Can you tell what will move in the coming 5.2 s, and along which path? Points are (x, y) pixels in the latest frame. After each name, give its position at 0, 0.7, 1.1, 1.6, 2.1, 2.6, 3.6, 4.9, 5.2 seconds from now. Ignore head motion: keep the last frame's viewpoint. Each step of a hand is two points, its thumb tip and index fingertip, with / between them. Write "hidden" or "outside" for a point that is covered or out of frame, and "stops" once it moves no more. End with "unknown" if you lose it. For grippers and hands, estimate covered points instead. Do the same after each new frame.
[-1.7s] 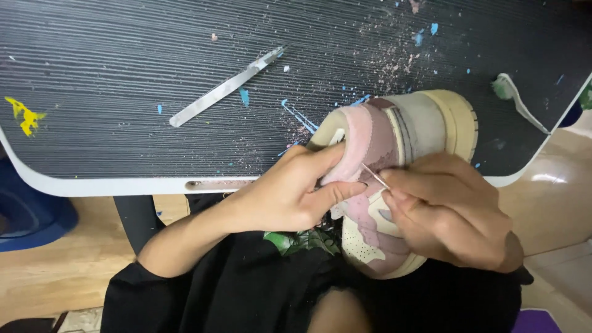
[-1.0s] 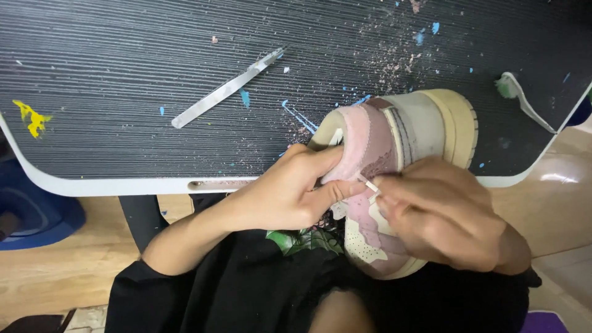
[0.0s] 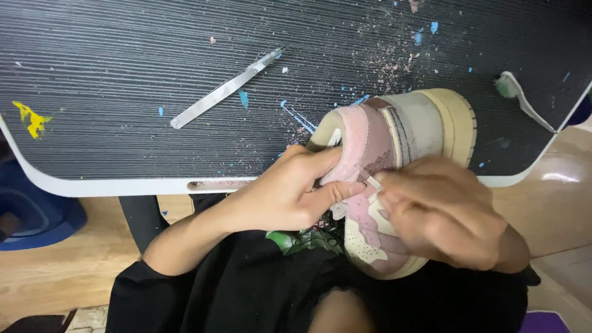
thin metal scraping tool: (377, 186) (381, 189) (382, 188) (385, 186) (387, 186) (377, 193) (385, 187) (372, 203) (373, 202)
left hand: (360, 189)/(351, 189) (360, 189)/(346, 190) (359, 189)/(339, 191) (358, 189)/(340, 191) (358, 189)/(345, 191) (359, 190)/(340, 190) (357, 191)/(338, 191) (358, 192)/(343, 191) (358, 190)/(338, 190)
right hand: (382, 190)/(407, 212) (383, 211)/(403, 212) (386, 203)/(407, 209) (398, 204)/(394, 180) (385, 191)/(397, 197) (383, 201)/(398, 213) (389, 201)/(409, 218) (381, 224)/(398, 219) (387, 224)/(395, 219)

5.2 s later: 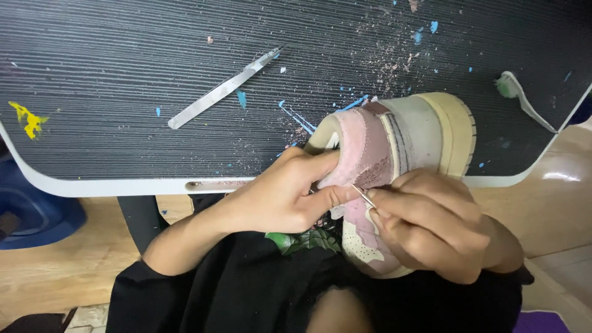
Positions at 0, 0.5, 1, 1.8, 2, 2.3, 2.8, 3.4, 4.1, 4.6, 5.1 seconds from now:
thin metal scraping tool: (371, 203) (374, 202) (378, 203) (377, 198) (380, 190) (376, 199) (378, 197) (373, 199) (383, 186) (376, 195) (390, 187)
right hand: (386, 226)/(394, 220) (384, 217)/(398, 217) (384, 217)/(395, 213) (386, 218)/(399, 217) (389, 219)/(395, 184) (382, 215)/(396, 218) (382, 212)/(398, 219) (379, 220)/(394, 218) (384, 198)/(400, 205) (383, 211)/(395, 208) (404, 208)/(398, 183)

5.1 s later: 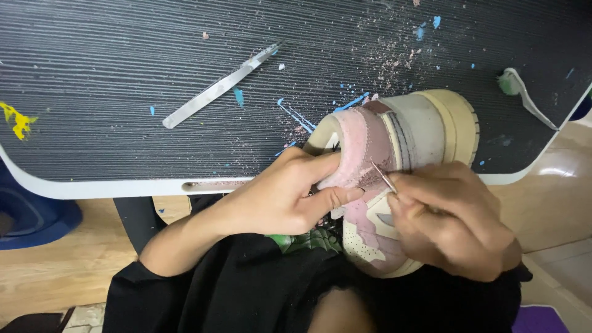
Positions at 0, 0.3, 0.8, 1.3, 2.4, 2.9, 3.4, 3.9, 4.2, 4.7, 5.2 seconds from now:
thin metal scraping tool: (391, 186) (383, 189) (388, 188) (388, 186) (377, 191) (379, 194) (378, 196) (379, 198) (372, 204) (377, 199) (374, 205)
left hand: (357, 194)/(335, 194) (359, 194)/(330, 196) (357, 193)/(335, 194) (355, 193)/(336, 193) (356, 195)/(337, 197) (355, 196)/(336, 197) (356, 195)/(337, 195) (357, 197)/(328, 192) (356, 199)/(331, 194) (355, 202)/(320, 194) (356, 204)/(321, 196)
right hand: (406, 207)/(400, 183) (384, 200)/(401, 213) (401, 208)/(401, 180) (386, 194)/(401, 206) (381, 209)/(394, 214) (385, 205)/(399, 219) (384, 216)/(400, 218) (380, 211)/(399, 217) (376, 217)/(395, 222) (379, 218)/(398, 221) (382, 222)/(402, 225)

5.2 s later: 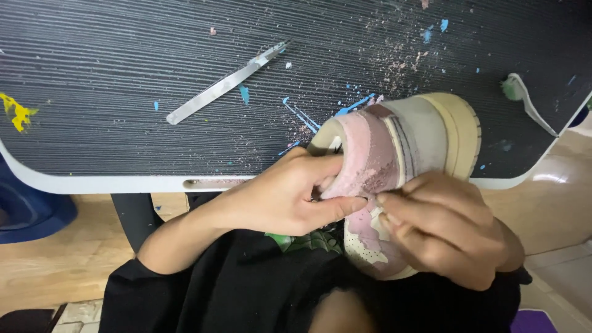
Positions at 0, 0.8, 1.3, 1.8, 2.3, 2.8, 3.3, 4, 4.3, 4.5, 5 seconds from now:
pink and cream sneaker: (394, 165) (395, 164) (394, 164) (396, 171) (405, 182) (399, 182) (397, 179) (399, 186) (399, 188) (400, 176) (400, 170)
thin metal scraping tool: (378, 205) (372, 207) (380, 199) (436, 213) (455, 217) (454, 211) (461, 204) (464, 204) (446, 206) (428, 217) (374, 214)
left hand: (360, 204)/(325, 196) (358, 202)/(329, 195) (359, 203)/(330, 196) (362, 207)/(357, 163) (388, 208)/(409, 157) (338, 224)/(339, 133) (342, 226)/(368, 160) (319, 239)/(332, 118) (291, 163)/(301, 131) (359, 230)/(352, 162) (358, 211)/(342, 201)
right hand: (387, 223)/(406, 226) (389, 230)/(404, 225) (386, 219)/(399, 218) (419, 210)/(441, 209) (433, 208)/(445, 202) (434, 196)/(445, 190) (436, 183)/(447, 184) (439, 179)/(451, 177) (420, 181)/(437, 177) (401, 196)/(416, 199) (385, 222)/(398, 224)

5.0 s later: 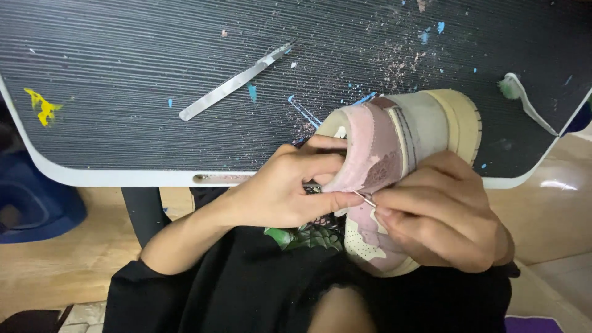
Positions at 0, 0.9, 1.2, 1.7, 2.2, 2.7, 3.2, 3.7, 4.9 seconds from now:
thin metal scraping tool: (372, 203) (379, 201) (375, 207) (373, 206) (374, 201) (380, 195) (367, 205) (371, 205) (372, 207)
left hand: (357, 202)/(342, 193) (351, 200)/(327, 194) (352, 199)/(317, 193) (353, 198)/(324, 193) (352, 195)/(316, 191) (353, 196)/(316, 191) (352, 196)/(316, 190) (352, 196)/(315, 191) (349, 202)/(307, 191)
right hand: (382, 211)/(394, 213) (386, 214)/(393, 210) (386, 212)/(404, 215) (384, 216)/(403, 220) (383, 213)/(400, 214) (393, 213)/(388, 203) (379, 213)/(398, 217) stops

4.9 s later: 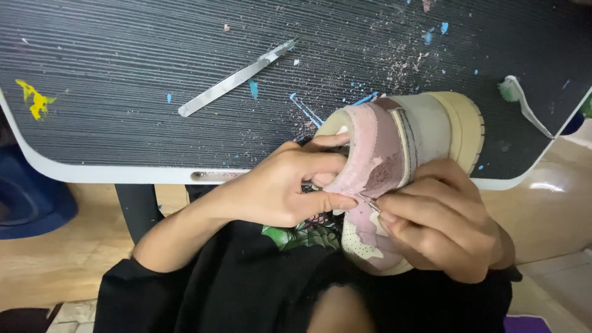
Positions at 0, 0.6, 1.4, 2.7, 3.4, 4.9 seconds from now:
right hand: (385, 217)/(403, 221) (383, 219)/(399, 220) (377, 223)/(393, 224) (382, 223)/(395, 218) (382, 230)/(394, 222) (385, 222)/(404, 222)

